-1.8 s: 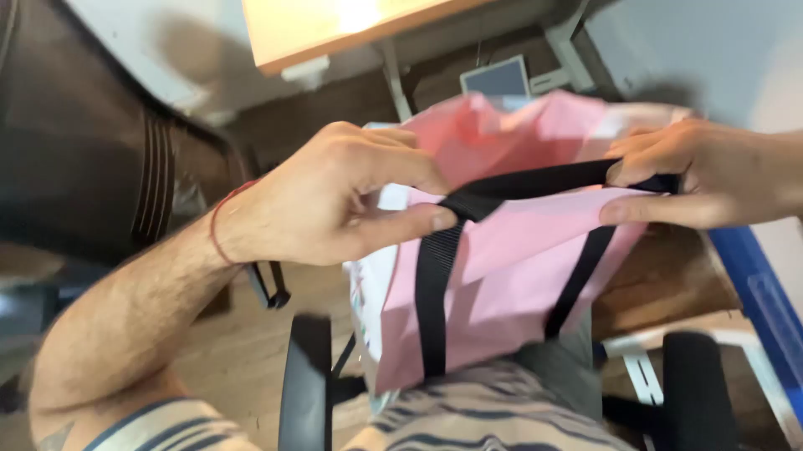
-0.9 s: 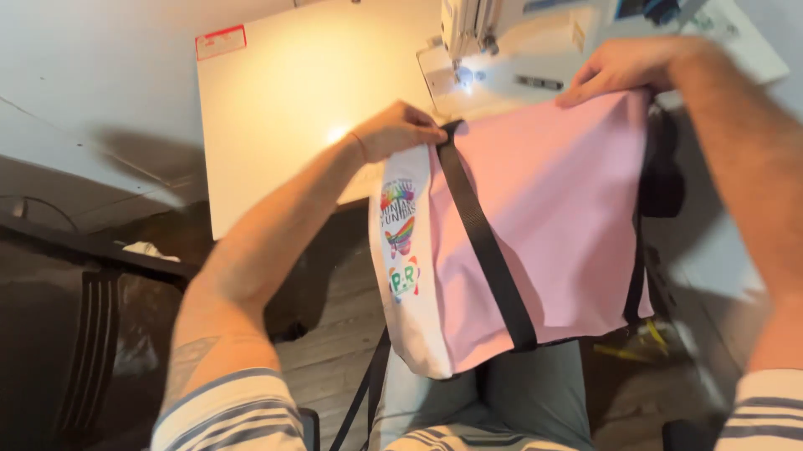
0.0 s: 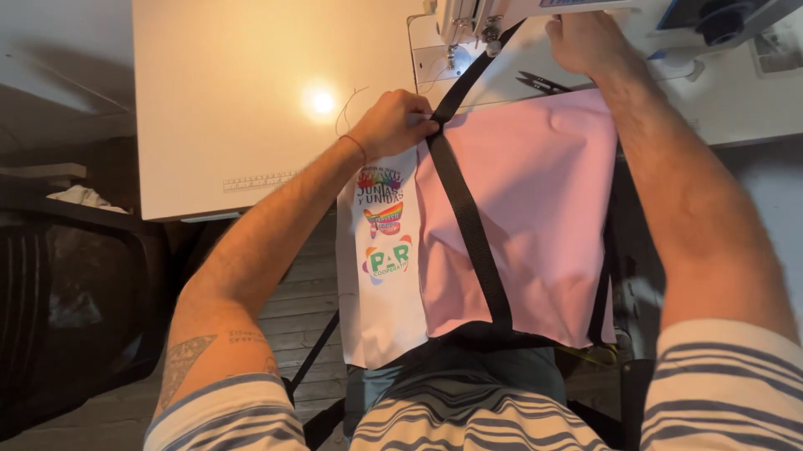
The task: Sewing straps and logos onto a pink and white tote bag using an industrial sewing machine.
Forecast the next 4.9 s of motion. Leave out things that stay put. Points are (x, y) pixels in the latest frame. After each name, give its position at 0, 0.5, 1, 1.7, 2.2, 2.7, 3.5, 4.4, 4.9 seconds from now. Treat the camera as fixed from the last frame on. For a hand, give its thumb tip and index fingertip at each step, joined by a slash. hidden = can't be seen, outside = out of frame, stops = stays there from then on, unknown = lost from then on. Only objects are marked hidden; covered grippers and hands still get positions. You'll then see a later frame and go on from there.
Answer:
pink and white tote bag with black straps: (483, 225) (485, 223) (484, 225) (484, 221) (494, 215) (481, 221) (483, 222) (489, 205) (491, 217)
black thread snips: (543, 84) (543, 84) (567, 69) (628, 146) stops
left hand: (433, 129)/(428, 123) (444, 123)/(438, 119) (446, 118)/(438, 116) (445, 109)/(438, 113) (444, 101)/(435, 99) (446, 108)/(431, 105) (458, 112)/(443, 100) (453, 86)/(449, 88) (447, 94)/(440, 85)
right hand: (556, 23)/(553, 18) (566, 70)/(564, 58) (587, 74)/(584, 58) (555, 84)/(558, 77) (526, 92)/(553, 70) (461, 139)/(460, 104) (458, 141)/(458, 94) (454, 129)/(453, 81) (487, 83)/(505, 72)

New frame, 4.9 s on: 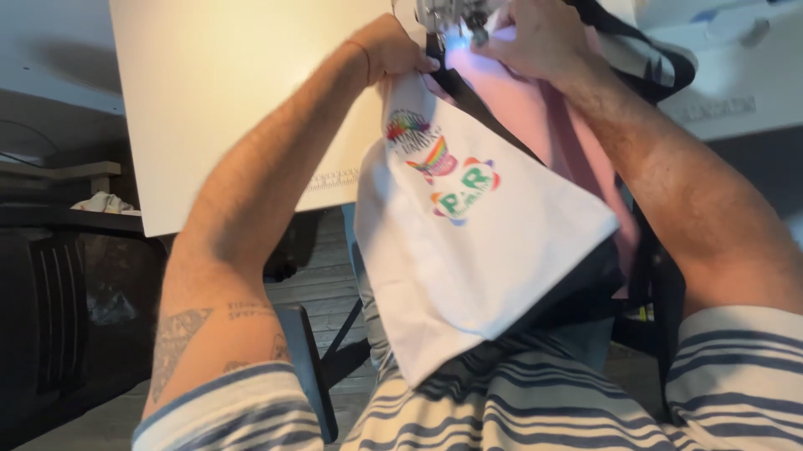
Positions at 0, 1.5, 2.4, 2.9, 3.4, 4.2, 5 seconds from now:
pink and white tote bag with black straps: (496, 194) (508, 191) (513, 205) (513, 207) (512, 207) (510, 201) (502, 191)
left hand: (439, 67)/(432, 59) (445, 66)/(426, 69) (435, 56)/(426, 58) (437, 56)/(426, 60) (436, 58)/(425, 60) (438, 66)/(417, 38) (428, 71)/(424, 54)
right hand: (482, 49)/(499, 37) (453, 131)/(455, 87) (467, 117)/(451, 79) (467, 124)/(450, 77) (462, 120)/(445, 76) (460, 124)/(452, 81) (464, 120)/(451, 70)

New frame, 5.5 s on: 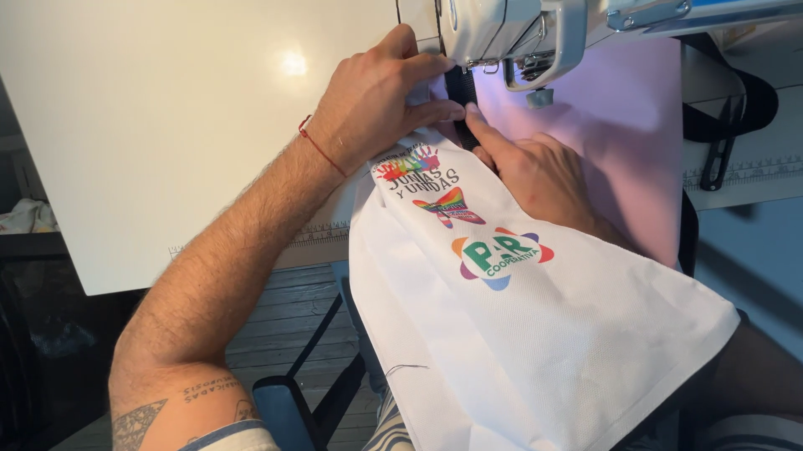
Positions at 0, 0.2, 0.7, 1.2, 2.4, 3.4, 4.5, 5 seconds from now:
pink and white tote bag with black straps: (527, 251) (531, 253) (514, 240) (508, 238) (510, 235) (504, 230) (505, 232) (504, 236)
left hand: (457, 113)/(444, 68) (455, 120)/(445, 70) (467, 130)/(441, 53) (473, 158)/(442, 54) (476, 176)/(442, 31) (469, 179)/(430, 36) (472, 178)/(437, 40) (470, 166)/(432, 36)
right hand: (483, 173)/(471, 115) (482, 191)/(470, 142) (474, 218)/(463, 162) (522, 170)/(511, 132) (519, 183)/(502, 155) (738, 137)/outside (534, 186)/(516, 132) (506, 192)/(488, 136)

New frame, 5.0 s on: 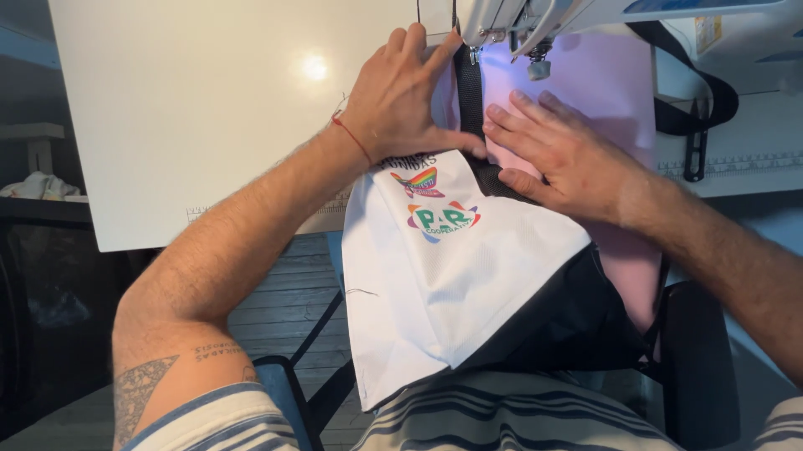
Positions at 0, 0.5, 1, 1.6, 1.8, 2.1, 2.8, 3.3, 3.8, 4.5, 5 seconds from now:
pink and white tote bag with black straps: (502, 219) (497, 227) (490, 206) (492, 213) (493, 215) (500, 210) (496, 207) (495, 215) (499, 208) (505, 219) (508, 209)
left hand: (475, 152)/(449, 31) (417, 74)/(404, 78) (417, 55)/(390, 41) (444, 179)/(442, 142) (457, 155)/(432, 139) (457, 157)/(468, 123) (450, 161)/(465, 142) (439, 71)/(438, 50) (455, 44)/(442, 31) (461, 39)/(448, 30) (462, 36)/(449, 31)
right hand: (506, 177)/(494, 126) (508, 188)/(480, 140) (498, 182)/(476, 146) (505, 192)/(476, 159) (493, 196)/(474, 165) (478, 199)/(470, 165) (513, 192)/(495, 145) (484, 216)/(473, 175) (490, 218)/(468, 179) (477, 232)/(463, 177) (499, 252)/(462, 170)

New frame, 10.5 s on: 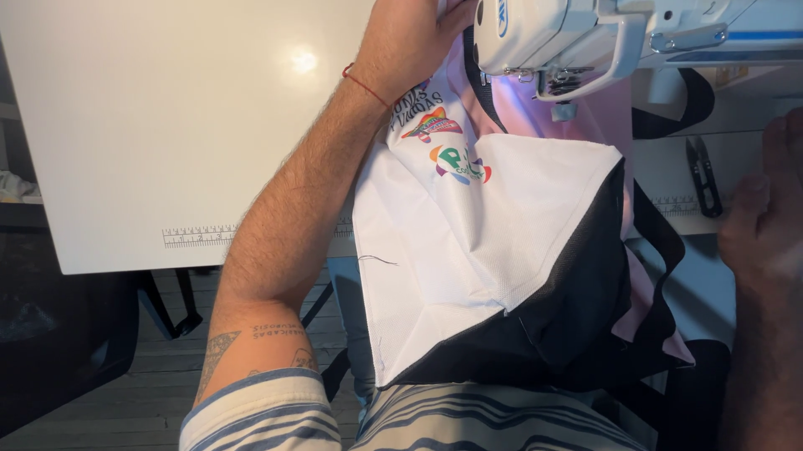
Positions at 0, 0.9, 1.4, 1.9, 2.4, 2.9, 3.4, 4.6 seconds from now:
pink and white tote bag with black straps: hidden (499, 210) (501, 205) (503, 200) (497, 205) (442, 243) hidden (356, 137)
right hand: (756, 174)/(772, 130) (756, 177)/(769, 129) (715, 188)/(773, 151) (709, 197)/(794, 130) (631, 267)/(631, 252) (563, 294)/(547, 296) (557, 186)/(551, 169) (459, 144)/(461, 130)

